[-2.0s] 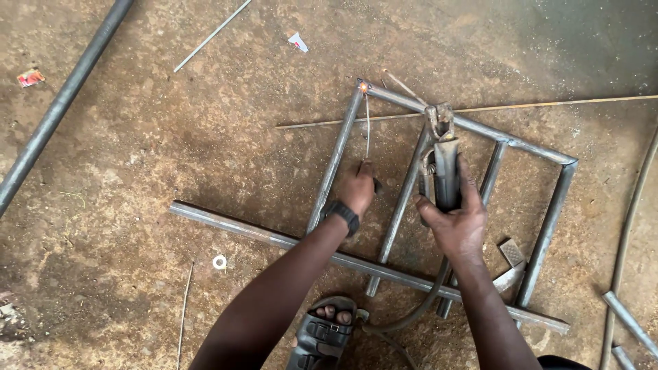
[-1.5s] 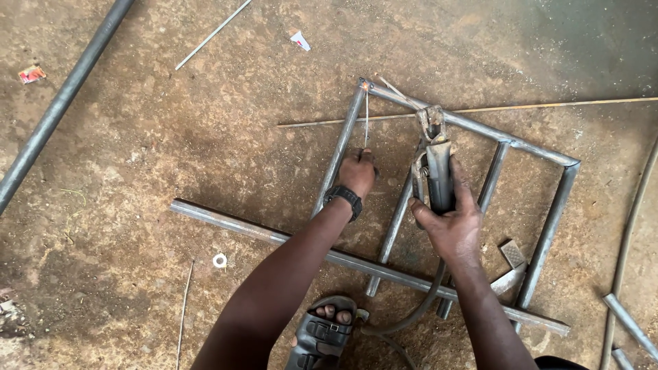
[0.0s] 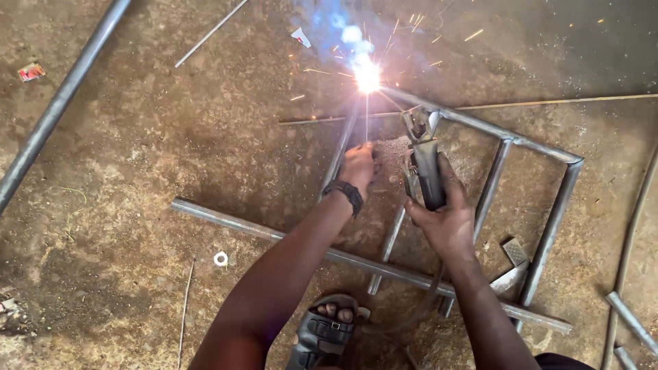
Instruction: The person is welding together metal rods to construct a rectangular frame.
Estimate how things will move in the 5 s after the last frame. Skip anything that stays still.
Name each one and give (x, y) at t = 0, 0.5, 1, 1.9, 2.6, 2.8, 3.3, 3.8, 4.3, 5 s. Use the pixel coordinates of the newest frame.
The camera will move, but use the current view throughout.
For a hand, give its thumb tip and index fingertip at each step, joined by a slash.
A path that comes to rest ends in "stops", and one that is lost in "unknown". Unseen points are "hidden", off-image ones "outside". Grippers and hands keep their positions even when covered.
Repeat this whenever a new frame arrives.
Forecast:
thin welding rod: (367, 123) (363, 123) (363, 128) (363, 123) (362, 125) (363, 124) (367, 141) (368, 152) stops
left hand: (369, 144)/(381, 151) (363, 145)/(371, 153) (367, 149)/(373, 154) (364, 147)/(372, 153) (365, 148)/(374, 155) (364, 148)/(372, 156) (365, 165)/(375, 171) (372, 179)/(383, 189) stops

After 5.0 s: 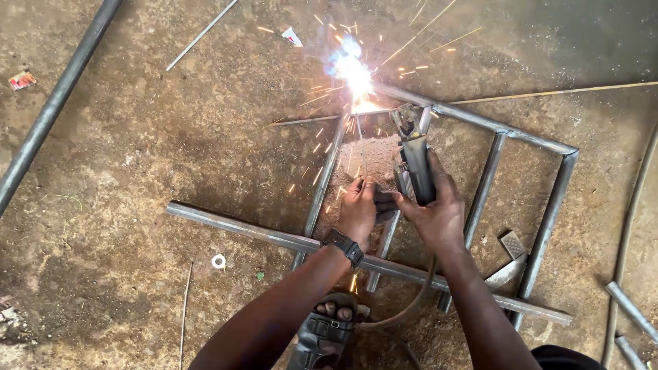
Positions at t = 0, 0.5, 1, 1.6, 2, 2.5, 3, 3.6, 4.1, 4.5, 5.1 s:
welding electrode holder: (415, 157) (417, 153) (413, 150) (414, 150) (413, 152) (413, 151) (412, 150) (415, 151) (418, 152) (495, 152) (513, 164)
thin welding rod: (363, 151) (362, 148) (360, 147) (359, 147) (360, 148) (361, 149) (359, 148) (361, 148) (363, 144) (323, 117) (446, 178)
left hand: (369, 178)/(380, 187) (369, 175)/(382, 182) (366, 174)/(377, 180) (366, 173)/(378, 178) (366, 174)/(378, 183) (366, 176)/(377, 181) (365, 173)/(380, 179) (367, 173)/(376, 184) (366, 172)/(379, 182) (331, 147)/(340, 149) (448, 209)/(459, 219)
right hand: (396, 196)/(432, 152) (401, 192)/(436, 149) (396, 188)/(432, 144) (394, 193)/(430, 144) (396, 193)/(432, 146) (396, 190)/(432, 147) (395, 188)/(430, 146) (397, 188)/(433, 147) (398, 195)/(430, 146) (476, 176)/(513, 139) (499, 204)/(537, 157)

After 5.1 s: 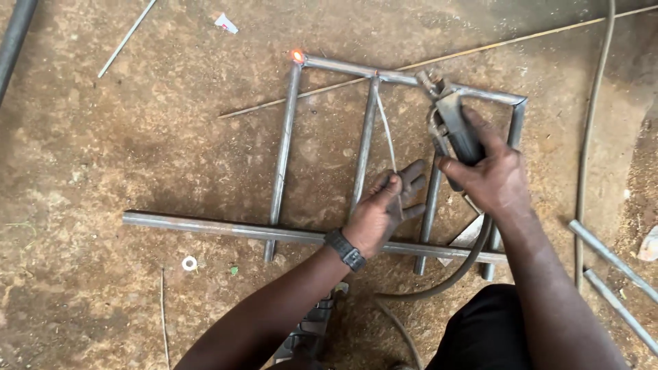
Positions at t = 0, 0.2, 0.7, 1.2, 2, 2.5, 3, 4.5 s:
thin welding rod: (391, 146) (419, 154) stops
left hand: (396, 177)/(409, 184) (418, 181)/(428, 189) (420, 184)/(434, 170) (419, 184)/(433, 170) (419, 185)/(434, 177) (419, 186)/(432, 183) (420, 186)/(435, 177) (419, 187)/(431, 190)
right hand: (445, 163)/(474, 111) (438, 169)/(465, 115) (436, 167)/(457, 111) (433, 166)/(457, 111) (435, 166)/(459, 112) (434, 166)/(458, 114) (435, 166)/(460, 114) (432, 169)/(461, 118)

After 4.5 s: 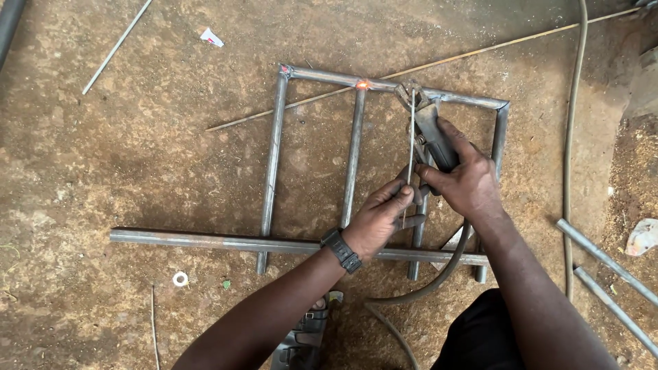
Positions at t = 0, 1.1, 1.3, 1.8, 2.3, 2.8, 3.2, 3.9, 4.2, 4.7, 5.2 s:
welding electrode holder: (432, 132) (433, 144) (420, 159) (404, 159) (403, 160) (410, 160) (405, 152) (406, 167) stops
thin welding rod: (410, 158) (415, 177) (395, 182) (382, 180) (382, 181) (384, 181) (366, 172) (379, 179) (375, 176) stops
left hand: (407, 190)/(420, 192) (408, 211)/(417, 216) (392, 212)/(402, 214) (380, 208)/(387, 217) (380, 208)/(388, 215) (380, 210)/(388, 217) (368, 201)/(375, 205) (377, 205)/(389, 197) (374, 202)/(383, 205) (372, 203)/(385, 201) (375, 202)/(383, 207)
right hand: (419, 171)/(445, 120) (410, 177)/(446, 135) (389, 181)/(427, 156) (375, 184)/(419, 152) (376, 184)/(417, 151) (385, 184)/(413, 153) (395, 182)/(425, 144) (399, 187)/(417, 163) (395, 184)/(413, 160) (392, 183)/(410, 160) (393, 185)/(401, 159)

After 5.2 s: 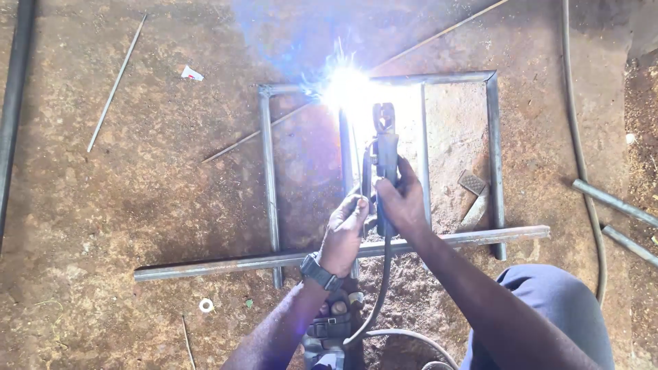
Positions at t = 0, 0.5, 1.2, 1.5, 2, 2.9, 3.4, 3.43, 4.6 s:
thin welding rod: (359, 175) (358, 174) (344, 175) (343, 176) (343, 174) stops
left hand: (364, 201)/(374, 204) (363, 200)/(371, 204) (350, 198)/(365, 198) (350, 198)/(364, 193) (350, 199)/(360, 204) stops
right hand: (380, 180)/(386, 153) (378, 178)/(386, 153) (378, 173)/(391, 140) (377, 175)/(391, 141) (375, 175)/(387, 143) (375, 170)/(390, 136) (377, 174)/(388, 145) stops

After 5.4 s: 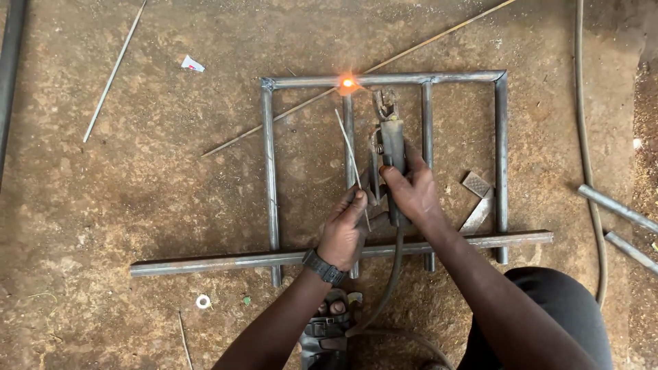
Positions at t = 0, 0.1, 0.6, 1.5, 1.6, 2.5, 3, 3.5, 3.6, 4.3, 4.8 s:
welding electrode holder: (391, 150) (390, 150) (391, 151) (392, 149) (392, 149) (568, 129) (506, 123) (496, 124) stops
thin welding rod: (356, 168) (354, 169) (355, 168) (356, 168) (355, 167) (302, 195) (275, 218) (276, 214) (278, 215) stops
left hand: (358, 193)/(371, 200) (357, 194)/(371, 201) (359, 194)/(370, 201) (360, 193)/(371, 200) (359, 193)/(370, 198) (291, 228)/(294, 228) (254, 247)/(253, 245) (255, 246)/(255, 244) (259, 247)/(258, 244) (262, 248)/(261, 250) (260, 252)/(258, 249)
right hand: (387, 169)/(403, 137) (387, 170)/(403, 138) (386, 169)/(402, 137) (388, 170)/(406, 139) (388, 169)/(407, 137) (578, 151)/(596, 106) (492, 160)/(526, 108) (484, 165)/(513, 109) (482, 164)/(512, 110) (482, 167)/(511, 109) (485, 159)/(518, 105)

